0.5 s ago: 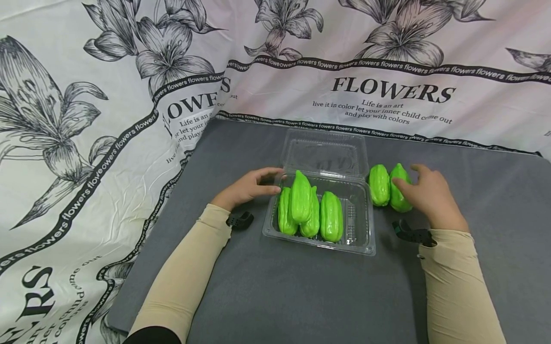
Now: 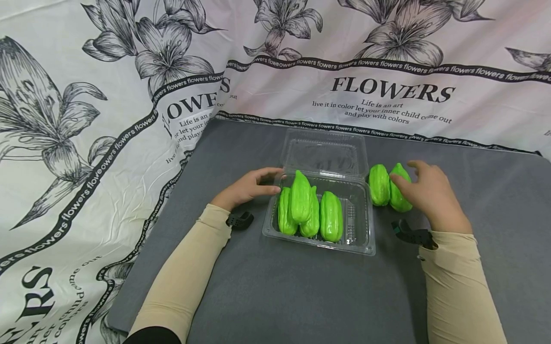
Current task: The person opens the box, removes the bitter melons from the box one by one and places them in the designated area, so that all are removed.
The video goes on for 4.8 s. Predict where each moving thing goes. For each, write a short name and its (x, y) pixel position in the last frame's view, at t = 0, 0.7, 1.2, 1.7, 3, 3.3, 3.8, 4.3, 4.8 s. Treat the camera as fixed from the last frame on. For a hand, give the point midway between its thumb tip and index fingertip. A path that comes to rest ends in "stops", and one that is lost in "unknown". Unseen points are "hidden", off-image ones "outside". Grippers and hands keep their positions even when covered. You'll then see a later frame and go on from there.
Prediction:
right hand: (404, 167) (396, 165) (382, 168) (367, 174) (340, 190) (336, 195) (332, 201) (331, 215) (334, 220)

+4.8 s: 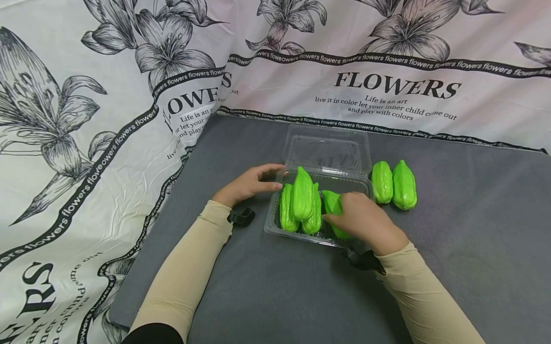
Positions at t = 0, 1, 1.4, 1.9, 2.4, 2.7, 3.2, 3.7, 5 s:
green bitter melon: (337, 214) (339, 211) (340, 208) (344, 201) (350, 194) (357, 190) (367, 185) (383, 181) (415, 177)
right hand: (336, 218) (339, 208) (341, 207) (344, 194) (350, 195) (358, 189) (368, 182) (382, 175) (417, 172)

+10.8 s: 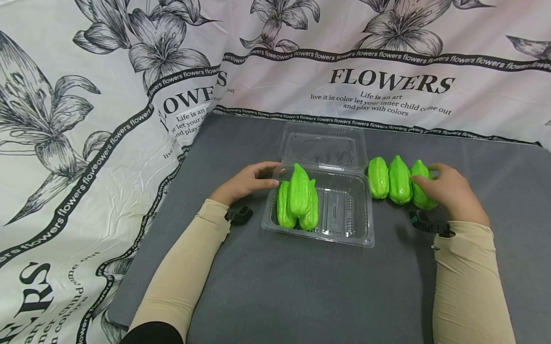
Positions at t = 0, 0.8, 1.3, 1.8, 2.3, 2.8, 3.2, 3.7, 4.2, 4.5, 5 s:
right hand: (427, 170) (428, 168) (426, 163) (420, 159) (409, 157) (396, 157) (383, 158) (366, 162) (353, 166) (341, 171) (325, 181)

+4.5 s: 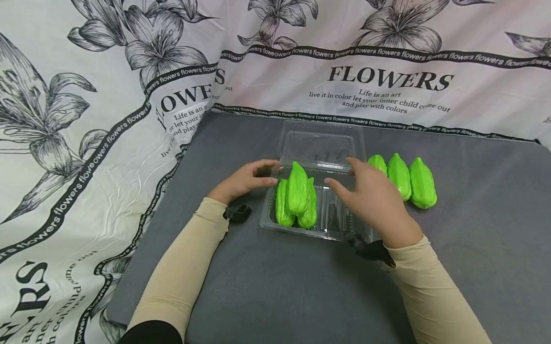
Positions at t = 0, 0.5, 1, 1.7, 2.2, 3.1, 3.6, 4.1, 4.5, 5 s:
green bitter melon: (298, 189) (298, 189) (298, 189) (299, 189) (296, 188) (296, 188) (301, 185) (317, 190) (335, 193) (356, 201)
right hand: (339, 169) (323, 179) (310, 190) (303, 192) (302, 202) (305, 203) (308, 199) (326, 199) (345, 201) (360, 214)

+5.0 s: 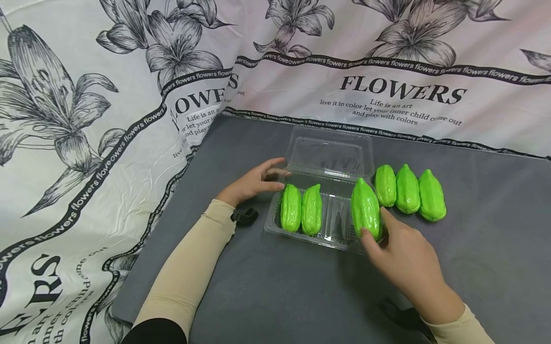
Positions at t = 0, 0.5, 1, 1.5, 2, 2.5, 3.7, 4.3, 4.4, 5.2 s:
green bitter melon: (366, 209) (385, 216) (395, 223) (392, 225) (387, 228) (387, 226) (379, 244) stops
right hand: (370, 223) (390, 235) (399, 242) (395, 244) (390, 246) (390, 247) (385, 208) (351, 196) (346, 197) (317, 198)

